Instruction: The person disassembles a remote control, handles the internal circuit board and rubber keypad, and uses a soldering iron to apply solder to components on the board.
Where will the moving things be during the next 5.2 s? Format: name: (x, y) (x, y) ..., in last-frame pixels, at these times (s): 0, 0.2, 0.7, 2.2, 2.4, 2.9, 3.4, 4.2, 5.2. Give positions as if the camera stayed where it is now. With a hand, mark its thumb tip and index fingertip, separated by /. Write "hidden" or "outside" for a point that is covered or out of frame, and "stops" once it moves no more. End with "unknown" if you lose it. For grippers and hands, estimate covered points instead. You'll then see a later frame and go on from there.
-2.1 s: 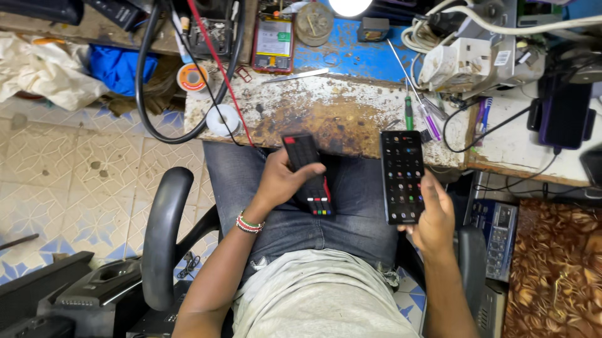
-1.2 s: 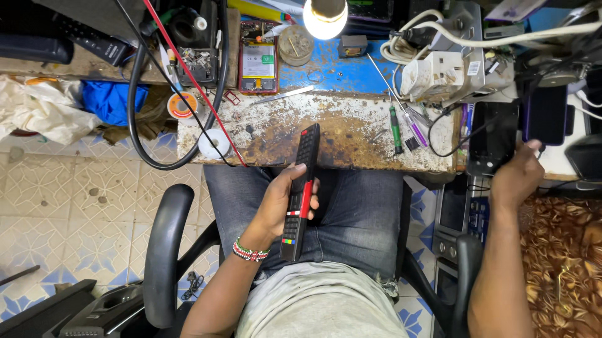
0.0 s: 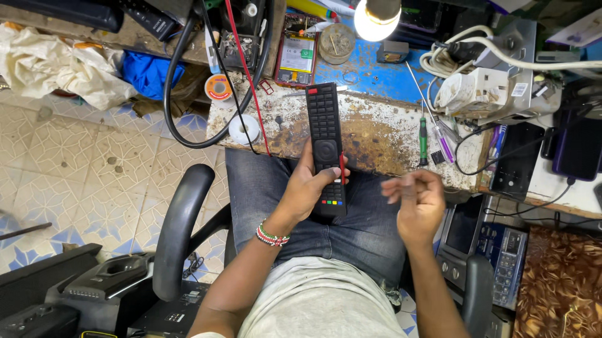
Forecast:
remote control front shell with buttons: (326, 149) (317, 156) (318, 149) (330, 114) (320, 120) (314, 122) (329, 130) (332, 124) (346, 127)
black remote control back shell: hidden (323, 157) (327, 149) (336, 115) (326, 121) (322, 122) (338, 131) (338, 125) hidden
light blue battery: hidden hidden (318, 199) (368, 151) stops
dark blue battery: hidden hidden (326, 198) hidden (338, 158) (389, 146) (417, 149) stops
small metal pry blade: (380, 172) (366, 178) hidden hidden hidden hidden hidden (347, 175) hidden
left hand: (339, 169)/(326, 134) (320, 148)/(330, 142) (311, 140)/(349, 134) (325, 102)/(350, 125) (318, 110)/(343, 126) (312, 110)/(336, 122) (324, 119)/(357, 134) (326, 130)/(343, 126) (343, 150)/(336, 124)
right hand: (411, 177)/(411, 175) (373, 185)/(381, 183) (352, 198)/(329, 196) (337, 167)/(336, 156) (350, 165)/(342, 154) (384, 147)/(394, 138) (360, 169)/(353, 164) (358, 181)/(354, 176) (365, 142)/(364, 139)

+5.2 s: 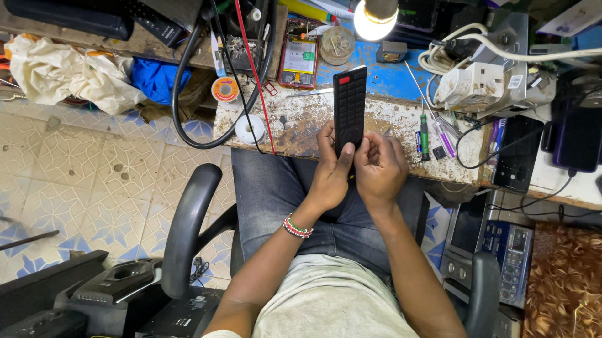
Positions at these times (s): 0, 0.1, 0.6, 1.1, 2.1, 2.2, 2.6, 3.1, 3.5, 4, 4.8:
remote control front shell with buttons: (349, 124) (349, 125) (354, 125) (334, 126) (319, 126) (319, 126) (315, 124) (316, 125) (337, 143) (350, 149) (351, 156)
small metal pry blade: hidden hidden hidden hidden (359, 178) (353, 186) (341, 190) (346, 189) hidden hidden (399, 137)
left hand: (346, 145)/(339, 121) (348, 145)/(340, 121) (354, 150)/(344, 124) (329, 138)/(329, 118) (339, 138)/(330, 131) (338, 137)/(330, 128) (337, 138)/(327, 128) (336, 136)/(326, 127) (353, 164)/(344, 144) (364, 177)/(358, 149) (358, 179)/(357, 147)
right hand: (368, 138)/(366, 135) (370, 137)/(367, 136) (370, 139)/(370, 137) (365, 143)/(357, 141) (357, 186)/(349, 169) (354, 194)/(355, 169) (346, 198)/(344, 193) (352, 192)/(346, 189) (383, 164)/(378, 157) (374, 143)/(378, 135) (403, 141)/(401, 130)

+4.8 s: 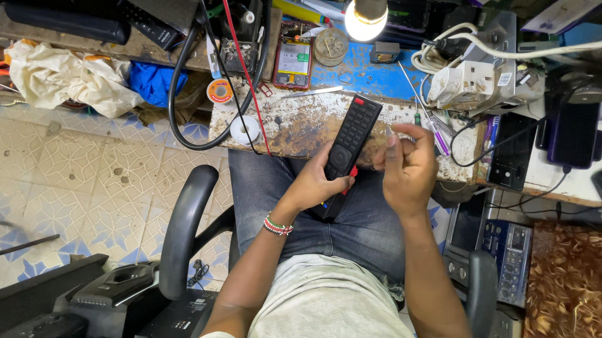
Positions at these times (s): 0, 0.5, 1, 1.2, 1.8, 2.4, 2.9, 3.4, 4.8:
remote control front shell with buttons: (344, 154) (350, 158) (350, 160) (352, 162) (344, 158) (316, 153) (310, 141) (319, 132) (305, 104)
black remote control back shell: hidden hidden hidden hidden (361, 165) (345, 150) (364, 151) (376, 156) (341, 193)
green and brown circuit board: hidden hidden hidden hidden (358, 163) (345, 146) (364, 149) (376, 154) (341, 193)
small metal pry blade: (389, 133) (393, 122) (394, 124) (396, 125) (402, 130) hidden hidden hidden hidden
left hand: (352, 177)/(351, 145) (361, 185)/(360, 149) (362, 188)/(362, 150) (361, 187)/(358, 143) (358, 183)/(360, 149) (318, 165)/(332, 156) (313, 148)/(318, 140) (324, 144)/(329, 134) (330, 175)/(346, 146)
right hand: (393, 137)/(392, 127) (399, 128)/(397, 121) (399, 128)/(397, 123) (396, 130)/(402, 124) (404, 136)/(403, 119) (352, 197)/(342, 195) (364, 215)/(358, 203) (372, 229)/(366, 214) (339, 259)/(339, 234)

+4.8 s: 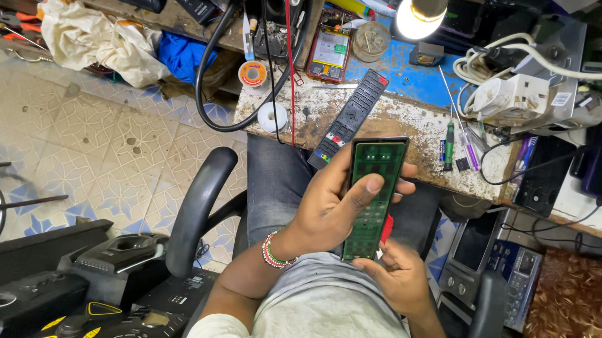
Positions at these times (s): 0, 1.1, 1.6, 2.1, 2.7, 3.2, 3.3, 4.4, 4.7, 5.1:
black remote control back shell: (373, 197) (342, 171) (336, 172) (342, 171) (338, 167) (334, 167) (334, 167) (339, 168) (342, 167) (345, 168)
green and brown circuit board: (373, 197) (344, 169) (345, 166) (355, 166) (375, 155) (374, 154) (375, 154) (422, 152) (435, 151) (437, 150)
left hand: (379, 179)/(393, 150) (324, 130)/(363, 140) (320, 127)/(359, 132) (324, 128)/(358, 130) (320, 128)/(355, 144) (309, 129)/(358, 136) (310, 130)/(359, 137) (317, 130)/(371, 128) (320, 131)/(375, 129) (323, 132)/(380, 131)
right hand: (356, 263)/(358, 237) (348, 242)/(365, 214) (360, 235)/(364, 221) (380, 239)/(381, 227) (411, 232)/(417, 216) (407, 233)/(410, 216) (407, 233)/(411, 217) (438, 236)/(444, 219) (448, 236)/(455, 220) (450, 234)/(456, 219)

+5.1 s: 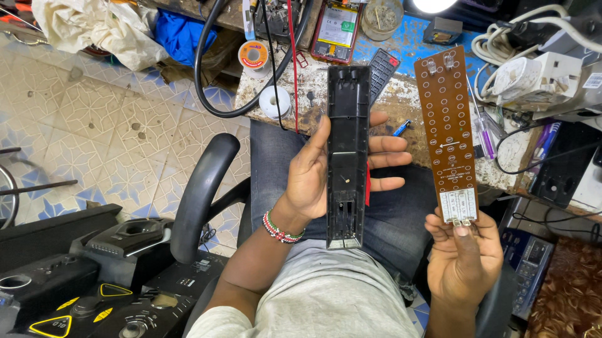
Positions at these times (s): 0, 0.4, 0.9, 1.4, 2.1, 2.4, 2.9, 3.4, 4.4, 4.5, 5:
black remote control back shell: (348, 157) (348, 157) (374, 120) (392, 92) (355, 72) (343, 86) stops
green and brown circuit board: (449, 136) (451, 137) (470, 129) (484, 139) (443, 139) (416, 141) (388, 153) (378, 162) (376, 179) stops
left hand: (325, 118)/(387, 117) (325, 121)/(388, 119) (392, 87)/(383, 87) (407, 67)/(407, 87) (356, 56)/(353, 38) (368, 102)/(376, 84) (370, 150)/(387, 143) (346, 140)/(384, 122) (377, 195)/(401, 144) (375, 194)/(401, 144) (374, 197)/(402, 153)
right hand: (459, 226)/(466, 210) (461, 226)/(467, 209) (474, 221)/(479, 205) (483, 226)/(488, 213) (461, 217)/(463, 205) (442, 220)/(444, 205) (444, 234)/(405, 213) (397, 251)/(387, 223) (368, 262)/(409, 253) (365, 265)/(408, 256) (364, 268)/(407, 256)

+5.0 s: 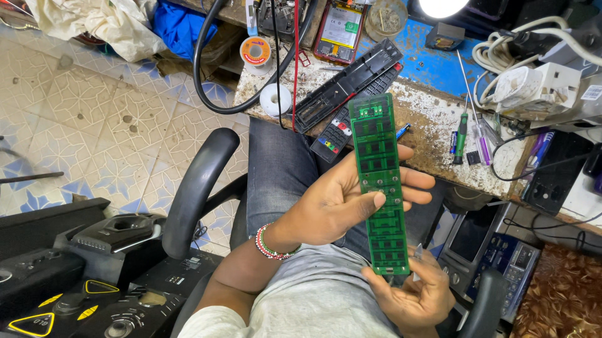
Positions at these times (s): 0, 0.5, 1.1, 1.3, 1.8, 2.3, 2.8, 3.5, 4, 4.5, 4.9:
green and brown circuit board: (380, 184) (381, 185) (381, 184) (378, 179) (398, 193) (398, 192) (398, 188) (401, 183) (402, 182) (405, 186) (404, 187)
small metal pry blade: (418, 251) (416, 251) (415, 249) (418, 240) (424, 205) (418, 203) (410, 203) (447, 190) (449, 194) (439, 185) (431, 191)
left hand: (383, 197)/(410, 154) (377, 181)/(413, 164) (373, 211)/(412, 161) (381, 201)/(403, 154) (392, 198)/(409, 196) (392, 201)/(409, 199) (404, 196)/(403, 196) (407, 201)/(411, 182) (403, 204)/(411, 168) (404, 204)/(414, 171) (401, 198)/(414, 174)
right hand: (364, 269)/(407, 258) (363, 266)/(403, 259) (363, 267)/(404, 258) (386, 292)/(400, 247) (440, 220)/(436, 205) (433, 214)/(428, 203) (418, 212)/(419, 201) (410, 199)/(421, 185) (409, 195)/(416, 194) (406, 200)/(411, 206) (397, 212)/(405, 216)

